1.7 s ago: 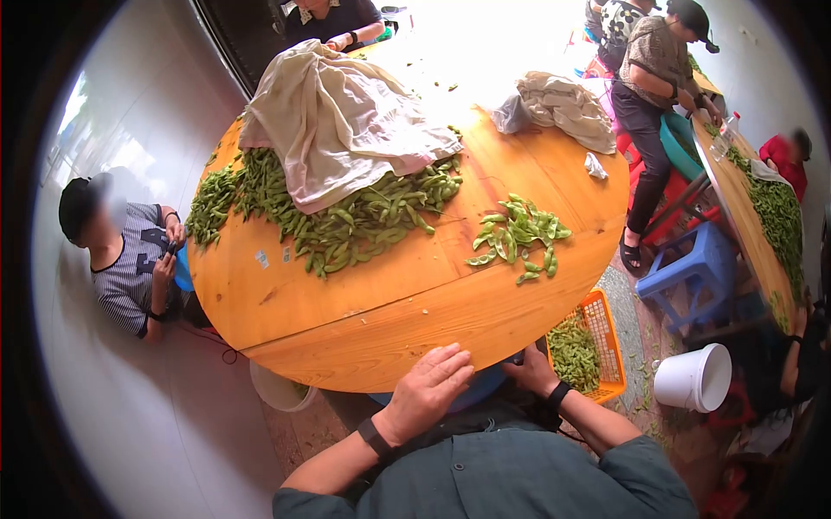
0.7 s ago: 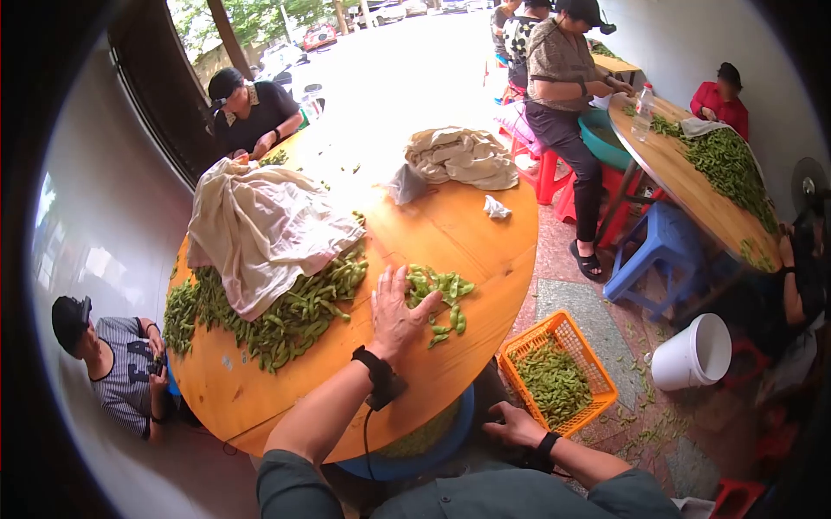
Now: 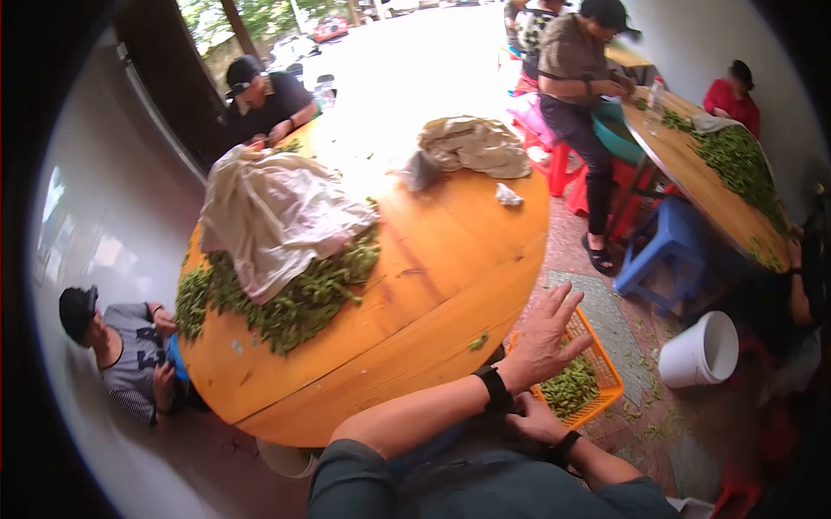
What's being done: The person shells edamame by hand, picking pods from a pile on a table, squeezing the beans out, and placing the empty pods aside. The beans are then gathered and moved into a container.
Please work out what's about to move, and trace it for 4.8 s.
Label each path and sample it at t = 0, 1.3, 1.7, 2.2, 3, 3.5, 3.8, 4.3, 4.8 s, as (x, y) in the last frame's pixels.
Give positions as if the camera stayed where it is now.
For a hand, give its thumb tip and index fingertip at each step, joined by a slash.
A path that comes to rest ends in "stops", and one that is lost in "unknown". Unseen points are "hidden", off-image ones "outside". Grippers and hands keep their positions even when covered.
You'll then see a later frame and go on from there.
small black hand tool: hidden (417, 384) (411, 376) (394, 369) (404, 363) (373, 357) (372, 356) (561, 332) (456, 341)
small edamame pod: hidden hidden hidden hidden hidden (318, 335) (360, 354) (544, 337) hidden
left hand: (585, 340)/(575, 292) (342, 358)/(339, 342) (305, 354)/(282, 329) (325, 349)/(318, 320) (333, 323)/(331, 324) (318, 333)/(321, 332) (353, 353)/(357, 351) (322, 395)/(315, 380) (339, 349)/(337, 338)
right hand: (506, 416)/(513, 398) (413, 390)/(406, 386) (407, 382)/(399, 380) (388, 374)/(381, 366) (399, 369)/(397, 364) (358, 366)/(359, 346) (358, 366)/(368, 357) (552, 338)/(557, 339) (452, 346)/(446, 341)

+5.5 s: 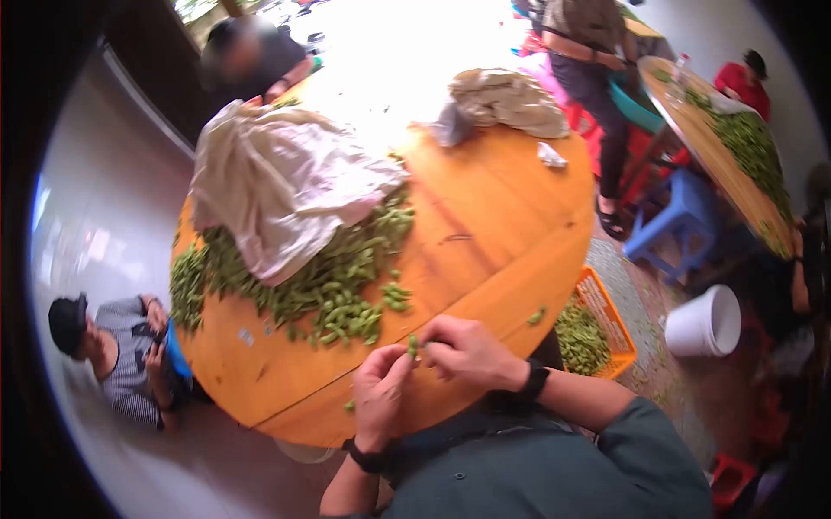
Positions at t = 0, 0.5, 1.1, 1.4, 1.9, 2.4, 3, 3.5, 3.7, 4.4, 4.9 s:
small black hand tool: (467, 340) (428, 352) (421, 358) (431, 364) (447, 376) (442, 378) (424, 357) stops
green edamame pod: (413, 346) (411, 353) (411, 362) (409, 363) (411, 358) (404, 362) (401, 368) (400, 367) (401, 369) (395, 368) (401, 365)
left hand: (405, 354)/(407, 348) (408, 363)/(405, 358) (409, 373)/(405, 367) (402, 369)/(405, 367) (409, 369)/(407, 366) (395, 363)/(406, 368) (395, 373)/(405, 369) (397, 376)/(396, 373) (398, 377)/(395, 373) (386, 377)/(386, 369) (398, 375)/(396, 364)
right hand: (428, 346)/(420, 342) (424, 357)/(417, 357) (417, 361)/(414, 357) (419, 363)/(418, 366) (420, 361)/(419, 368) (412, 363)/(412, 370) (412, 364)/(416, 365) (408, 364)/(410, 353) (409, 363)/(411, 355) (412, 364)/(414, 357) (409, 363)/(409, 347)

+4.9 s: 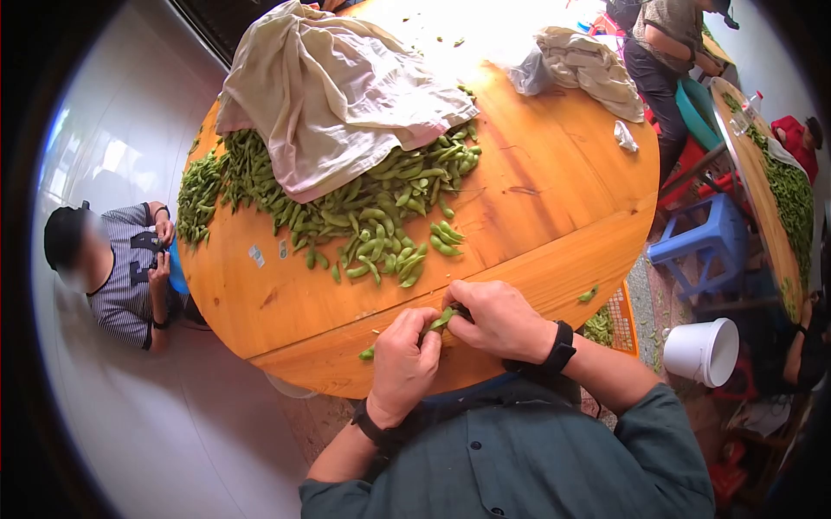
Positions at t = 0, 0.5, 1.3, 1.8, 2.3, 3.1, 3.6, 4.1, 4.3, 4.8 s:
small black hand tool: (462, 311) (462, 314) (502, 295) (482, 304) (460, 313) (470, 319) (477, 322) (470, 321) stops
green edamame pod: (441, 319) (436, 320) (478, 297) (512, 275) (546, 253) stops
green edamame pod: (367, 353) (367, 353) (367, 353) (370, 345) (393, 331) (459, 321) (459, 329) (450, 326) stops
left hand: (435, 330)/(435, 317) (431, 328)/(435, 317) (437, 319)/(444, 308) (370, 349)/(369, 333) (395, 339)/(388, 332) (450, 323)/(449, 324) (449, 332)/(450, 325) (440, 321)/(444, 328) (431, 314)/(443, 328) (445, 314)/(451, 323)
right hand: (451, 318)/(452, 300) (448, 320)/(455, 311) (491, 297)/(498, 291) (540, 271)/(526, 252) (456, 325)/(450, 308) (466, 324)/(472, 319) (471, 332)/(465, 327) (462, 328)/(461, 324) stops

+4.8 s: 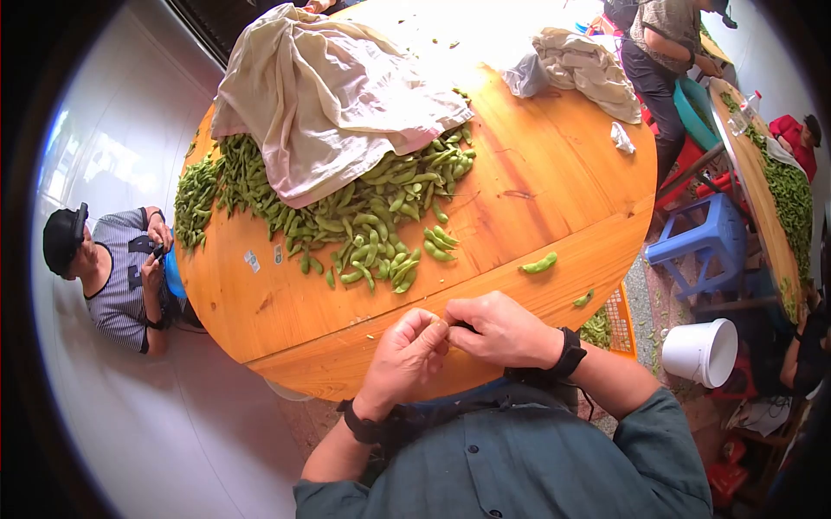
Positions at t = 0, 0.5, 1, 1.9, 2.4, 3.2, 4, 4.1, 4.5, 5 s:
small black hand tool: (462, 326) hidden hidden (471, 302) (472, 308) hidden (467, 322) (467, 322) (468, 317) (470, 311)
green edamame pod: (438, 334) (438, 335) (560, 242) (570, 236) stops
green edamame pod: hidden hidden hidden (429, 296) (440, 306) (440, 329) (439, 325) (440, 325) (435, 325) (444, 341)
left hand: (438, 320)/(444, 329) (434, 336)/(443, 326) (453, 339)/(459, 327) (414, 303)/(418, 295) (434, 316)/(434, 306) (426, 327)/(435, 326) (437, 327)/(435, 322) (433, 323)/(436, 326) (406, 305)/(423, 316) (433, 317)/(446, 333)
right hand: (453, 329)/(453, 326) (453, 334)/(462, 331) (564, 253)/(570, 243) (460, 299)/(450, 289) (462, 305)/(456, 301) (456, 320)/(450, 318) (452, 323)/(449, 320) (452, 324)/(447, 322) (457, 320)/(455, 322) (444, 324)/(442, 314)

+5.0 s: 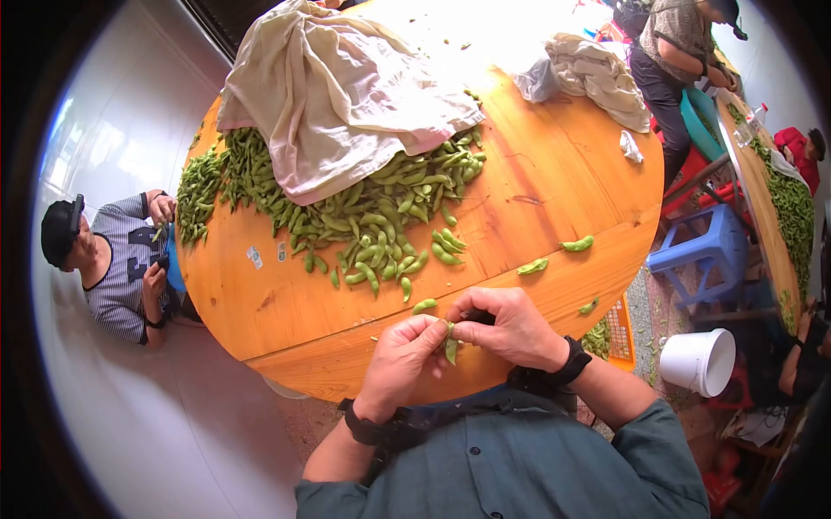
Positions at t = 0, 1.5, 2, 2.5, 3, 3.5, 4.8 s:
green edamame pod: (451, 345) (535, 285) stops
short green edamame pod: (425, 306) (425, 306) (429, 304) (449, 321) (455, 334) (460, 343) (454, 329)
left hand: (440, 321)/(452, 337) (438, 340)/(442, 325) (426, 315)/(425, 306) (442, 327)/(446, 329) (450, 339)/(446, 338) (448, 339)/(452, 342) (455, 333)/(452, 315)
right hand: (451, 328)/(450, 319) (549, 265)/(549, 253) (483, 322)/(474, 316) (472, 324)/(464, 313) (467, 339)/(469, 332) (473, 337)/(466, 333) (468, 322)/(467, 319)

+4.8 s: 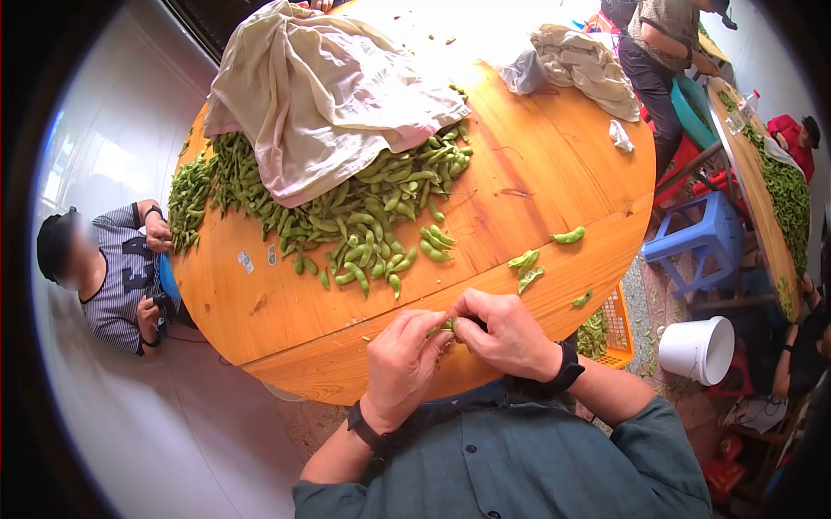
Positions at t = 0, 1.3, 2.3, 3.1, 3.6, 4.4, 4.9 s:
short green edamame pod: (444, 327) (439, 315) (447, 331) (514, 282) stops
left hand: (445, 331)/(441, 312) (432, 310)/(447, 327) (444, 334)/(441, 335) (442, 329)/(455, 344) (442, 338)/(442, 332) stops

